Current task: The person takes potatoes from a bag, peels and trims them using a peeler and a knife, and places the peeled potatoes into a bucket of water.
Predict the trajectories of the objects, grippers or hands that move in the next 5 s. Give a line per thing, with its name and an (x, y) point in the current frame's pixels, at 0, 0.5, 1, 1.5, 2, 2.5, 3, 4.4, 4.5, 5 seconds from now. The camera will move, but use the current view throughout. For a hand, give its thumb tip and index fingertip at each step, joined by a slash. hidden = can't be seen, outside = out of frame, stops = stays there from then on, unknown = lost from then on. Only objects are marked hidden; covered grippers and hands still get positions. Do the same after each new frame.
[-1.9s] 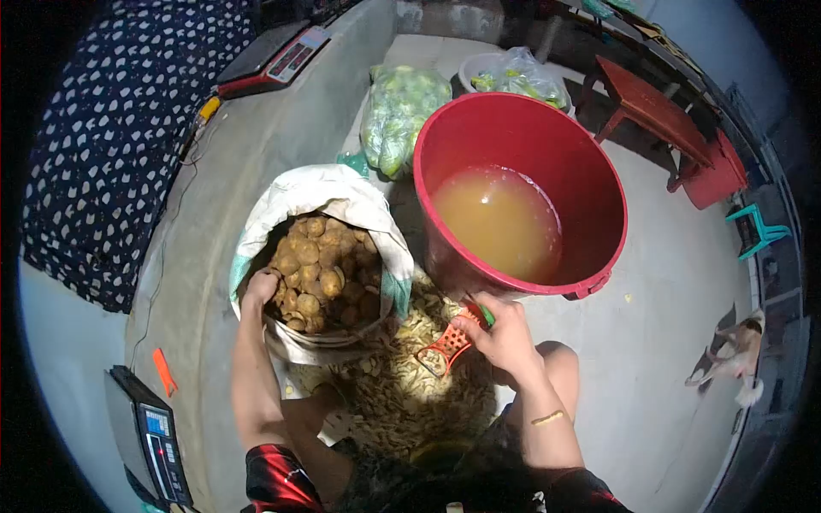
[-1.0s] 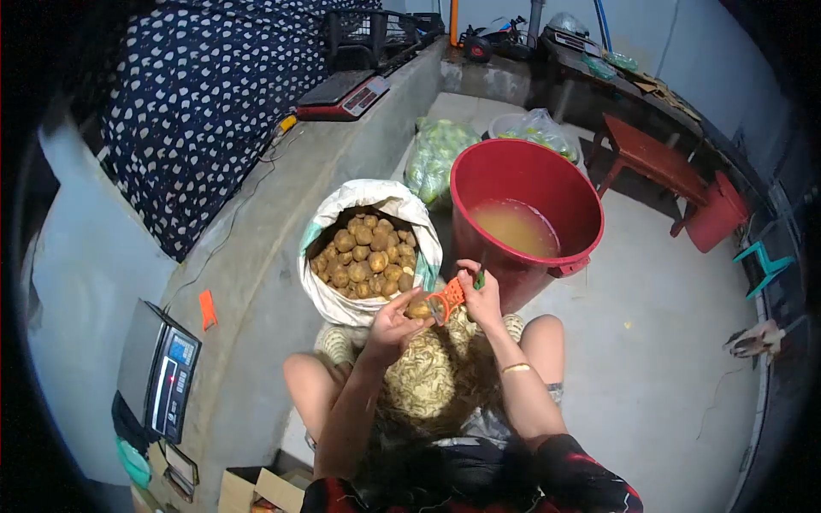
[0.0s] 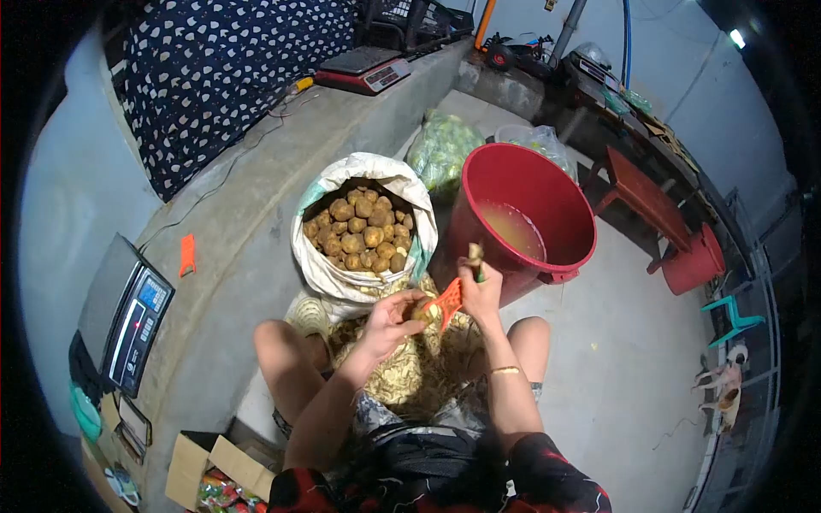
orange vegetable peeler: (449, 300) (450, 298) (451, 298) (451, 297) (454, 294) (459, 289) (461, 288) (449, 299) stops
green-handled knife: (477, 267) (482, 259) (484, 259) (484, 259) (484, 256) (491, 254) (494, 256) (483, 264) stops

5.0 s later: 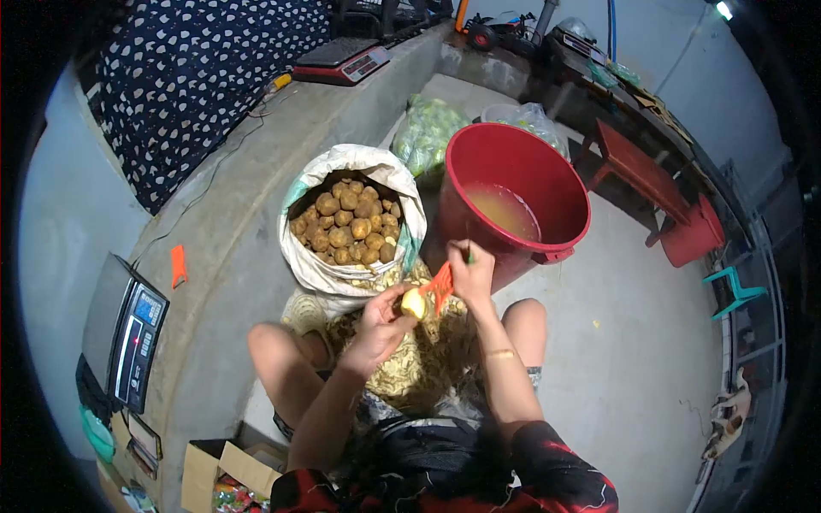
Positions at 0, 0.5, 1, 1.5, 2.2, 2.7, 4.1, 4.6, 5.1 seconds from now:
green-handled knife: (468, 248) (465, 253) (482, 238) (475, 244) (482, 236) (463, 244) (477, 244) (485, 239) (488, 239)
left hand: (414, 317)/(411, 286) (412, 316)/(411, 286) (410, 320)/(412, 290) (407, 312)/(412, 286) (394, 292)/(408, 275) (414, 321)/(416, 294) (413, 316)/(414, 290) (407, 310)/(412, 290) (415, 315)/(414, 293)
right hand: (450, 247)/(450, 252) (443, 251)/(444, 250) (461, 240)/(464, 250) (456, 239)/(459, 248) (464, 240)/(467, 255) (443, 251)/(450, 265) (458, 242)/(462, 256) (463, 236)/(464, 251) (465, 235)/(467, 248)

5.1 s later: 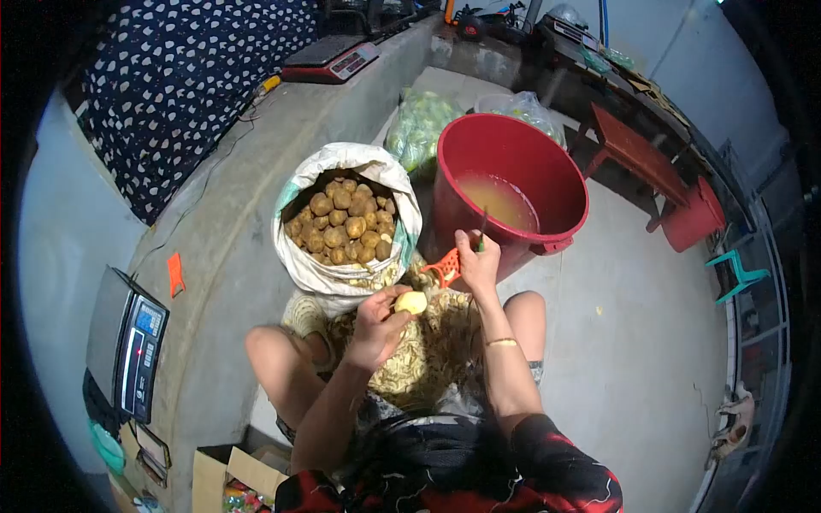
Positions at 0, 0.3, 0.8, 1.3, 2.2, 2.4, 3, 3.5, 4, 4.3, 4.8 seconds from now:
orange vegetable peeler: (446, 268) (443, 282) (482, 274) (488, 286) (442, 272) (437, 268) (443, 271) (423, 289) (411, 317) (414, 321) (406, 332)
green-handled knife: (482, 232) (470, 235) (510, 231) (512, 251) (449, 237) (444, 235) (446, 236) (417, 253) (396, 287) (400, 284) (386, 297)
small potato: (410, 303) (413, 308) (436, 308) hidden hidden hidden hidden hidden hidden hidden hidden
large potato: hidden hidden hidden hidden hidden hidden hidden (354, 213) (381, 274) (373, 284) (379, 286)
left hand: (410, 314)/(408, 291) (415, 320)/(412, 292) (435, 310)/(441, 290) (413, 241)/(409, 239) (299, 231)/(298, 222) (311, 231)/(307, 223) (319, 230)/(306, 220) (358, 220)/(348, 202) (383, 292)/(377, 266) (380, 297)/(370, 271) (387, 305)/(376, 278)
right hand: (458, 229)/(461, 242) (449, 240)/(454, 252) (487, 240)/(490, 253) (496, 248)/(507, 260) (443, 241)/(457, 250) (439, 239)/(452, 247) (443, 241)/(457, 250) (424, 261)/(430, 262) (411, 291)/(420, 285) (410, 296)/(419, 293) (401, 303)/(412, 298)

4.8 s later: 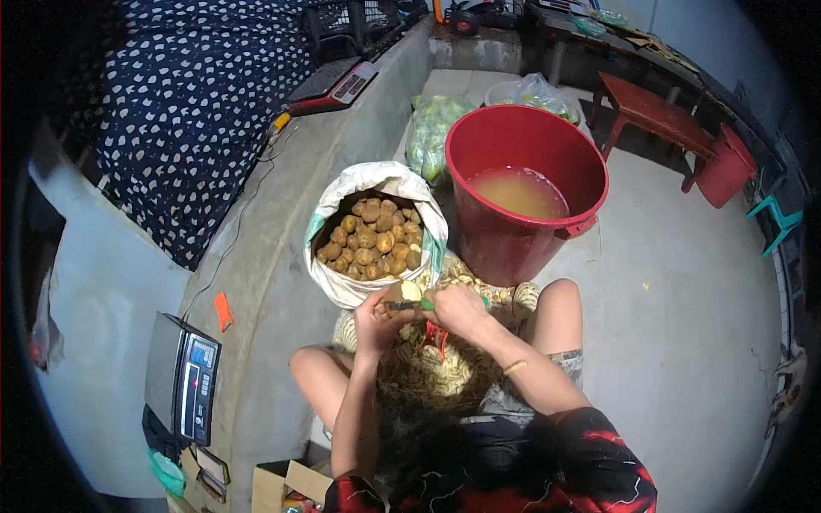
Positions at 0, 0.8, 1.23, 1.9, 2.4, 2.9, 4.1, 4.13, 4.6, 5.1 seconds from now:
orange vegetable peeler: (435, 336) (438, 323) (444, 313) (441, 321) (429, 329) (435, 334) (425, 340) (425, 340) (434, 328) (427, 335)
green-handled knife: (412, 305) (428, 288) (438, 272) (425, 282) (415, 291) (427, 289) (406, 309) (406, 310) (423, 284) (414, 298)
large potato: (402, 296) (400, 299) (396, 296) (396, 302) (387, 293) (393, 294) (386, 300) stops
left hand: (411, 313)/(399, 289) (403, 311)/(395, 291) (398, 308)/(391, 291) (410, 315)/(395, 294) (399, 307)/(378, 283) (397, 312)/(378, 282) (399, 308)/(373, 284) (398, 308)/(374, 284) (386, 311)/(370, 280) (398, 310)/(373, 281)
right hand: (427, 309)/(437, 303) (433, 299)/(440, 295) (439, 288)/(451, 284) (435, 293)/(447, 291) (425, 301)/(432, 297) (432, 305)/(443, 306) (419, 316)/(427, 305) (418, 313)/(427, 304) (428, 301)/(436, 294) (422, 306)/(428, 298)

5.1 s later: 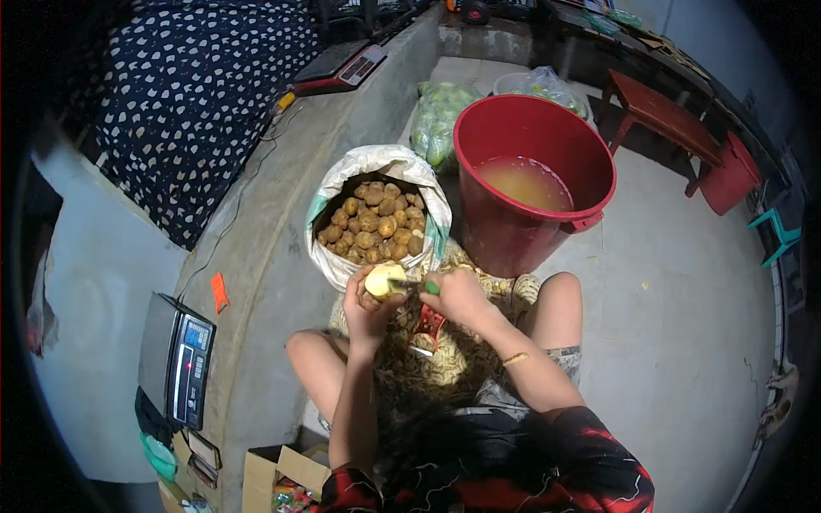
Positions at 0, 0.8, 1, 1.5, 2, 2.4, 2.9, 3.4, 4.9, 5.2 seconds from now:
orange vegetable peeler: (428, 323) (460, 268) (456, 270) (454, 279) (461, 267) (459, 267) (458, 264) (448, 280) stops
green-handled knife: (417, 285) (488, 219) (474, 219) (481, 225) (482, 219) (488, 214) (488, 217) (479, 226) (485, 231) (486, 226)
large potato: (385, 282) (411, 296) (425, 310) (419, 301) (423, 311) (416, 296) stops
left hand: (401, 296)/(376, 265) (427, 321)/(412, 278) (432, 336)/(426, 290) (424, 328)/(422, 285) (432, 334)/(430, 292) (415, 321)/(424, 283) (420, 315)/(430, 282) (428, 316)/(429, 281) (418, 311)/(420, 280) (419, 308)/(417, 278)
right hand: (425, 294)/(432, 285) (471, 230)/(477, 237) (460, 235)/(466, 240) (457, 236)/(467, 243) (461, 232)/(473, 241) (462, 232)/(466, 239) (469, 229)/(474, 236) (456, 235)/(463, 242) stops

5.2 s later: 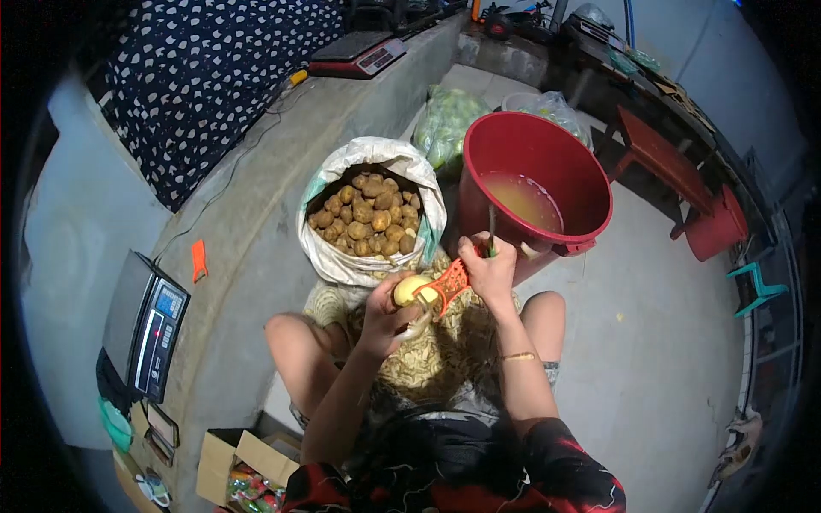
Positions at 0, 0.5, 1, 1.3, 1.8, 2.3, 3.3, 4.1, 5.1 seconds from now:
orange vegetable peeler: (450, 282) (466, 264) (454, 280) (455, 280) (459, 276) (464, 270) (464, 271) (470, 270) (543, 269)
green-handled knife: (493, 235) (511, 225) (490, 238) (490, 230) (502, 228) (501, 229) (499, 231) (513, 228) (587, 243)
left hand: (416, 306)/(416, 276) (409, 282)/(416, 266) (415, 313)/(416, 277) (420, 319)/(423, 283) (407, 309)/(432, 283) (404, 305)/(410, 272) (420, 332)/(417, 290) (390, 305)/(413, 285) (432, 261)/(430, 254)
right hand: (464, 241)/(470, 248) (485, 232)/(487, 243) (463, 241)/(466, 251) (466, 238)/(467, 244) (468, 239)/(470, 247) (475, 241)/(478, 251) (476, 237)/(481, 242) (482, 236)/(485, 246) (561, 237)/(563, 252)

